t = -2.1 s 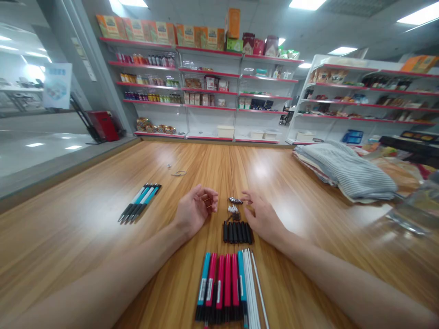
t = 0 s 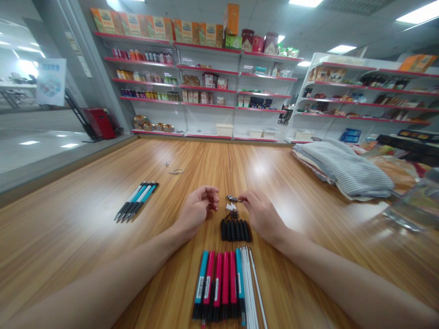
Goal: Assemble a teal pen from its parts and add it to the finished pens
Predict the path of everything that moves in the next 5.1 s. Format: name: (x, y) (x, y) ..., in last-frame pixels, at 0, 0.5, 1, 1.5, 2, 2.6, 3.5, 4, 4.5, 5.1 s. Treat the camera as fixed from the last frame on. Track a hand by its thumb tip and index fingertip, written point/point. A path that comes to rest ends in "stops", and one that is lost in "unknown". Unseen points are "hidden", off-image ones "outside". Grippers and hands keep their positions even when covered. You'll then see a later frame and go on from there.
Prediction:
white ink refill: (258, 289) (258, 289) (258, 289) (258, 289) (258, 289) (258, 289) (259, 289) (273, 287) (269, 268) (260, 288)
left hand: (214, 204)/(219, 194) (234, 215)/(235, 212) (229, 215)/(235, 216) (229, 217)/(234, 217) (226, 208)/(231, 207) (224, 204)/(231, 202) (225, 203)/(223, 204) stops
right hand: (248, 203)/(239, 202) (242, 214)/(232, 215) (240, 216)/(233, 217) (241, 217)/(233, 220) (241, 219)/(234, 201) (247, 208)/(241, 195) (254, 262)/(274, 261) (261, 263)/(274, 259) (258, 247)/(280, 244) (250, 263)/(279, 255)

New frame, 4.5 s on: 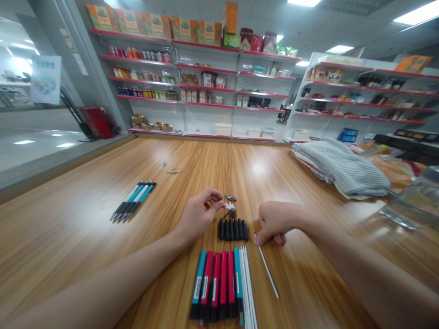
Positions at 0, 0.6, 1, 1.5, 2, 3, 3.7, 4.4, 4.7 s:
teal pen barrel: (239, 284) (239, 284) (239, 284) (239, 284) (239, 284) (240, 286) (240, 287) (246, 267) (252, 207)
white ink refill: (267, 267) (259, 287) stops
right hand: (257, 246)/(278, 242) (249, 262)/(278, 253) (263, 276)/(280, 260) (246, 238)/(242, 234) (245, 261)/(237, 255) (246, 270)/(234, 261) (246, 271)/(236, 262) (252, 250)/(245, 251) (253, 208)/(251, 217)

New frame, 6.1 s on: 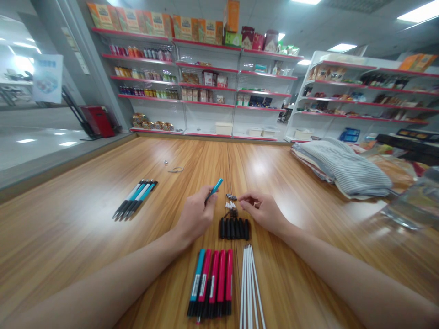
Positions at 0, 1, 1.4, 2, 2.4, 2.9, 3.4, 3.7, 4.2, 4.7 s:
teal pen barrel: (214, 190) (222, 199) (224, 198) (224, 199) (226, 199) (226, 200) (228, 200) (227, 205) (214, 189) (219, 198)
left hand: (216, 196)/(219, 195) (222, 202)/(224, 199) (222, 203)/(230, 195) (224, 203)/(232, 197) (225, 204)/(233, 198) (225, 204)/(233, 197) (228, 206)/(234, 196) (231, 210)/(236, 204) (219, 194)/(222, 198) (223, 203)/(226, 203)
right hand: (242, 203)/(239, 202) (243, 206)/(239, 205) (242, 205)/(241, 204) (248, 199)/(245, 196) (248, 198)/(245, 195) (249, 198)/(245, 197) (248, 199)/(245, 198) (248, 203)/(244, 202) (244, 201)/(248, 206) (263, 279)/(284, 271)

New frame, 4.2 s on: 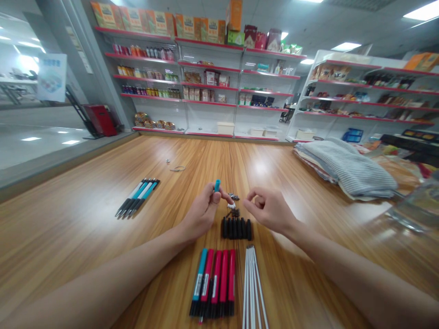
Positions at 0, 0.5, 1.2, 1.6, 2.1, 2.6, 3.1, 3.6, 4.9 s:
teal pen barrel: (217, 188) (221, 197) (227, 202) (229, 203) (219, 194) (210, 195) hidden hidden hidden
white ink refill: (261, 286) (268, 290) (257, 192) (256, 201) (231, 188) (222, 185) hidden hidden hidden
left hand: (222, 194)/(225, 198) (226, 203)/(229, 203) (227, 205)/(235, 205) (230, 208)/(237, 206) (224, 197)/(228, 188) (219, 192)/(223, 195) (226, 203)/(222, 211) (228, 206)/(222, 213) (233, 212)/(230, 216)
right hand: (246, 201)/(250, 206) (265, 280)/(287, 273) (261, 192)/(261, 193) (256, 204)/(257, 203) (253, 198)/(251, 196) (246, 211)/(239, 210) (247, 208)/(246, 210) (250, 201)/(249, 203) (243, 209)/(240, 207)

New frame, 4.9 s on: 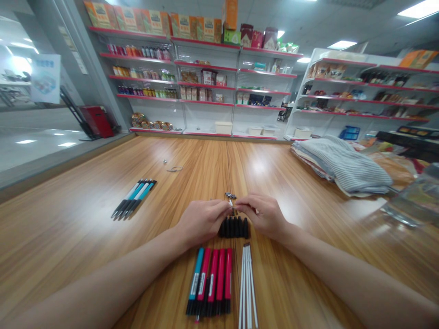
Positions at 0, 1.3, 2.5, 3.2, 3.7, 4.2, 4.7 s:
black pen grip: (246, 228) (245, 229) (244, 202) (242, 203) (248, 193) (239, 201) (236, 208)
left hand: (230, 211)/(227, 215) (222, 201)/(219, 211) (223, 202)/(219, 211) (224, 203)/(219, 212) (225, 205)/(220, 213) (227, 207)/(222, 215) (229, 213)/(229, 208)
right hand: (240, 208)/(237, 206) (250, 230)/(247, 225) (245, 205)/(242, 205) (243, 207)/(243, 205) (251, 191)/(256, 190) (243, 202)/(247, 198) (239, 211)/(242, 208)

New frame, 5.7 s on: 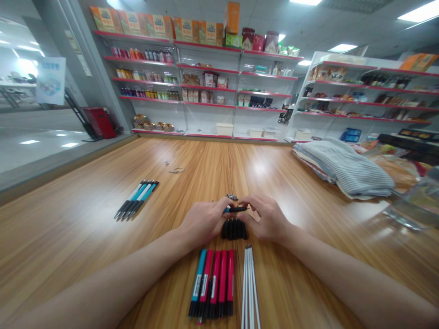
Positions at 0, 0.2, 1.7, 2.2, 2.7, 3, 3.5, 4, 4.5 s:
black pen grip: (237, 209) (237, 209) (235, 212) (231, 200) (227, 197) (227, 199) (229, 198) (229, 200) (230, 203)
left hand: (231, 214)/(231, 208) (230, 214)/(232, 208) (230, 215)/(229, 210) (229, 206)/(228, 205) (221, 202)/(219, 207) (221, 203)/(218, 208) (224, 202)/(219, 210) (225, 203)/(220, 210) (224, 207)/(223, 210)
right hand: (241, 214)/(241, 210) (241, 215)/(241, 211) (241, 212)/(243, 217) (247, 204)/(237, 196) (246, 205)/(242, 204) (247, 204)/(243, 206) (251, 203)/(247, 203) (252, 200)/(242, 200) (251, 197)/(244, 196)

